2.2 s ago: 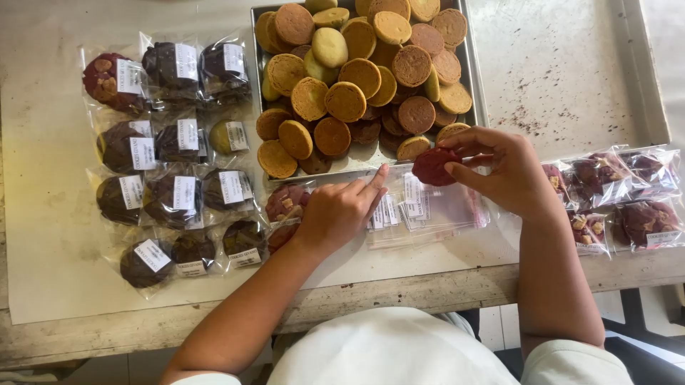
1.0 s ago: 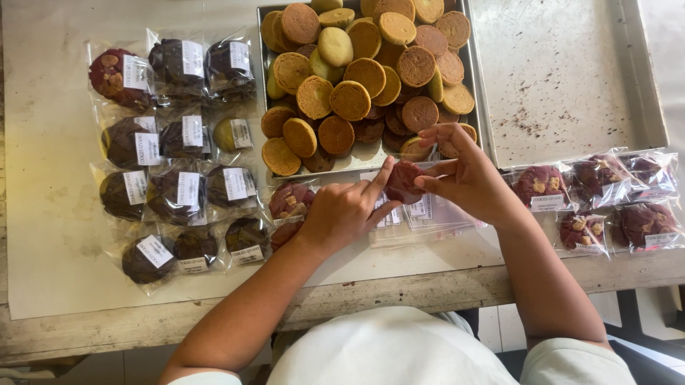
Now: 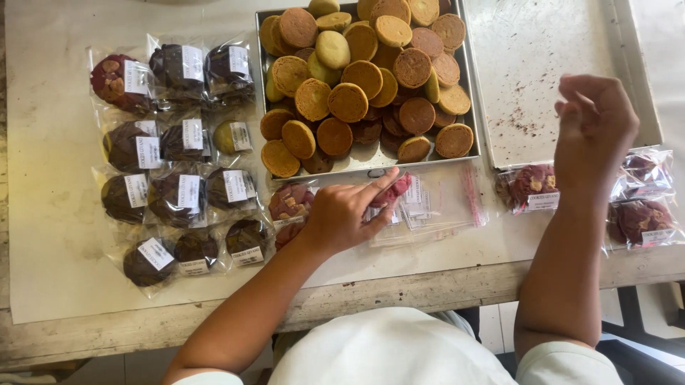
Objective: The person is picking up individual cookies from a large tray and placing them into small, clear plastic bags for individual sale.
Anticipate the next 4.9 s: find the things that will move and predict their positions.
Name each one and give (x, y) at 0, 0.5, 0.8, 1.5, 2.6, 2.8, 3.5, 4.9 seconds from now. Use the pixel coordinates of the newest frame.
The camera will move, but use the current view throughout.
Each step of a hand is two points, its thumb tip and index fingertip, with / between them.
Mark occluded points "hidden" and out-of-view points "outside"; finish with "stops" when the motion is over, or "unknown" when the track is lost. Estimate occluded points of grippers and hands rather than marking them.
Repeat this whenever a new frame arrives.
clear plastic bag with label: (394, 189) (392, 184) (393, 182) stops
left hand: (392, 207)/(396, 172) (391, 204)/(376, 210) (383, 202)/(376, 211) (376, 190)/(379, 192) (377, 193)/(394, 176) (378, 192)/(394, 177) (377, 193)/(396, 175) (382, 189)/(386, 191)
right hand: (572, 107)/(566, 82) (453, 165)/(441, 123) (404, 178)/(398, 169) (414, 159)/(417, 160) (551, 91)/(548, 85) (560, 111)/(547, 95) (558, 110)/(560, 74) (422, 167)/(415, 168)

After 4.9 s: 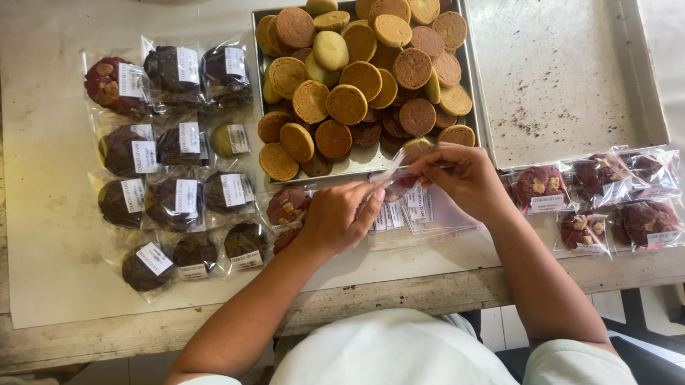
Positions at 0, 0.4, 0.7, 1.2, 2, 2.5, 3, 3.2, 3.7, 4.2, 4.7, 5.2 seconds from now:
red cookie with nuts: (399, 186) (398, 191) (403, 186) (404, 190) (403, 191) (403, 188) (402, 187) (403, 187) (406, 185) (404, 172) (404, 189) (399, 188)
left hand: (382, 193)/(386, 193) (381, 196)/(372, 209) (382, 194)/(376, 209) (382, 202)/(367, 225) (385, 199)/(365, 207) (376, 208)/(396, 170) (377, 204)/(388, 185) (382, 214)/(389, 190) (391, 198)/(368, 216) (385, 192)/(372, 203) (392, 203)/(383, 193) (401, 213)/(387, 206)
right hand: (423, 169)/(416, 170) (416, 188)/(415, 171) (420, 182)/(420, 168) (419, 200)/(416, 175) (406, 197)/(406, 178) (407, 196)/(406, 176) (408, 191)/(411, 171) (411, 190)/(413, 172) (413, 182)/(419, 179) (399, 190)/(402, 168) (405, 206)/(398, 169) (406, 193)/(404, 158)

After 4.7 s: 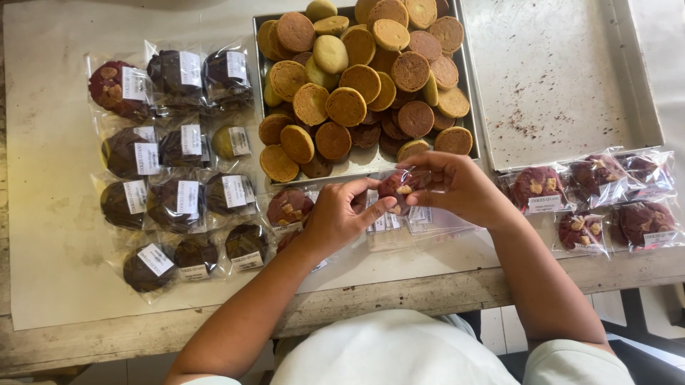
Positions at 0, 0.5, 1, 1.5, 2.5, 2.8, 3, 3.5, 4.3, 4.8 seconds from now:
red cookie with nuts: (402, 189) (398, 189) (411, 205) (631, 218) (595, 233) stops
clear plastic bag with label: (402, 191) (398, 191) (411, 206) (628, 221) (596, 236) stops
clear plastic bag with label: hidden hidden hidden hidden hidden hidden hidden (418, 205) (404, 216) (397, 182)
left hand: (391, 203)/(383, 194) (400, 213)/(386, 206) (404, 226)/(390, 221) (396, 221)/(398, 208) (397, 219)/(391, 214) (386, 207)/(373, 211) (389, 205)/(368, 212) (388, 199)/(370, 210) (389, 209)/(387, 201) (376, 187)/(379, 188)
right hand: (403, 206)/(396, 170) (405, 194)/(403, 159) (405, 226)/(397, 197) (642, 227)/(653, 201) (585, 191)/(600, 185) (427, 203)/(421, 177) (418, 203)/(415, 178) (427, 194)/(421, 177) (385, 203)/(385, 201) (425, 164)/(424, 159)

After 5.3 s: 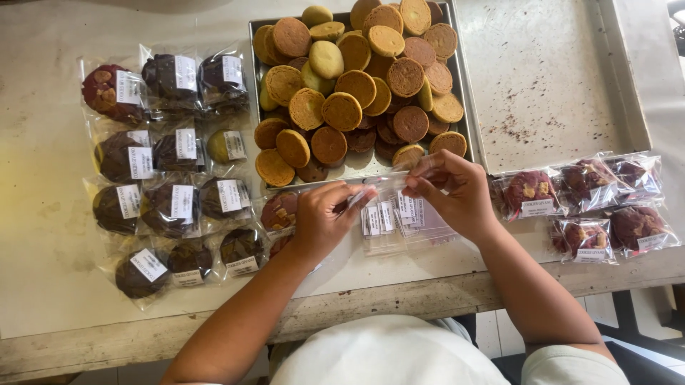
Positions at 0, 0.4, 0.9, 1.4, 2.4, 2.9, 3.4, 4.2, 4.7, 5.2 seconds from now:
clear plastic bag with label: (390, 184) (390, 178) (392, 176) (392, 184) (388, 187) (386, 190) (387, 199) (390, 194) (386, 198) (387, 192)
left hand: (369, 192)/(369, 191) (370, 189)/(371, 186) (373, 196)/(371, 184) (369, 191)/(372, 187) (368, 192)/(371, 187) (369, 193)/(372, 188) (372, 198)/(380, 192) (369, 197)/(383, 178) (351, 207)/(379, 185) (368, 197)/(381, 181)
right hand: (406, 183)/(409, 177) (465, 141)/(466, 140) (522, 130)/(501, 107) (403, 193)/(408, 182) (402, 197)/(403, 191) (401, 203)/(391, 196) (398, 211)/(386, 198) (401, 218)/(386, 198) (396, 207)/(387, 203) (392, 202)/(374, 200)

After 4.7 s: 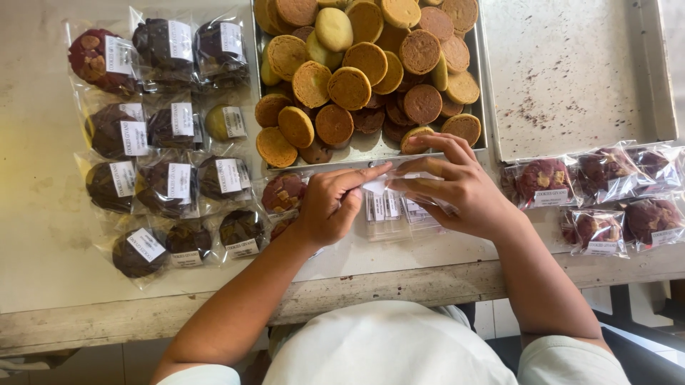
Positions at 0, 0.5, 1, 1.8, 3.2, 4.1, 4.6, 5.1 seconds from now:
clear plastic bag with label: (394, 182) (396, 175) (397, 176) (412, 167) (405, 169) (406, 165) (399, 169) (389, 152)
round golden-brown cookie: (423, 104) (423, 104) (423, 104) (423, 104) (425, 107) (425, 162) (406, 165) (422, 158)
left hand: (357, 190)/(387, 168) (376, 180)/(389, 163) (388, 183)/(397, 172) (374, 165)/(381, 162) (376, 171)/(383, 168) (371, 172)/(380, 159) (374, 178)/(384, 161) (378, 181)/(364, 185)
right hand: (404, 192)/(395, 187) (401, 186)/(382, 184) (398, 198)/(384, 201) (424, 192)/(427, 182) (422, 116)/(428, 97) (426, 171)/(431, 151) (406, 173)/(408, 151) (420, 163)/(424, 142)

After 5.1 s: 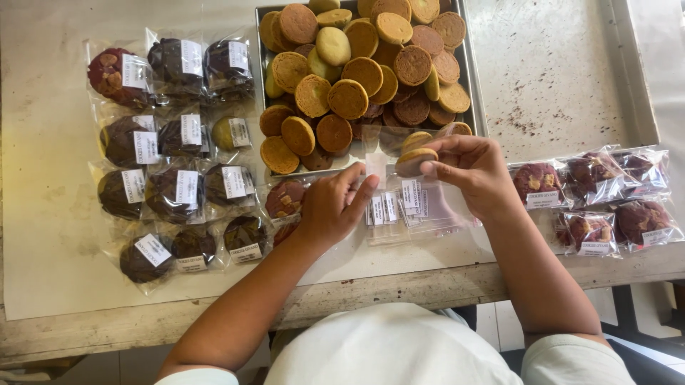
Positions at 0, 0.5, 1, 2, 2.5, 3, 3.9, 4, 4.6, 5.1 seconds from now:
clear plastic bag with label: (385, 158) (387, 166) (402, 174) (404, 210) (407, 196) (403, 187) (391, 173) (392, 179) (394, 187) (397, 187)
round golden-brown cookie: (416, 163) (408, 174) (400, 175) (386, 205) (398, 190) (398, 191) (392, 181) (393, 186) (393, 190) (399, 186)
left hand: (375, 185)/(362, 190) (378, 178)/(356, 207) (389, 192)/(360, 211) (387, 214)/(373, 227) (390, 195)/(368, 211) (390, 206)/(383, 195) (373, 184)/(369, 190) (372, 191)/(367, 196) (391, 201)/(388, 183) (389, 196)/(386, 182)
right hand: (414, 168)/(418, 148) (412, 179)/(413, 161) (405, 181)/(406, 165) (410, 203)/(395, 194) (413, 192)/(415, 195) (408, 183)/(412, 174) (411, 183)/(410, 163) (411, 183)/(409, 165) (402, 194)/(403, 179) (405, 191)/(405, 172)

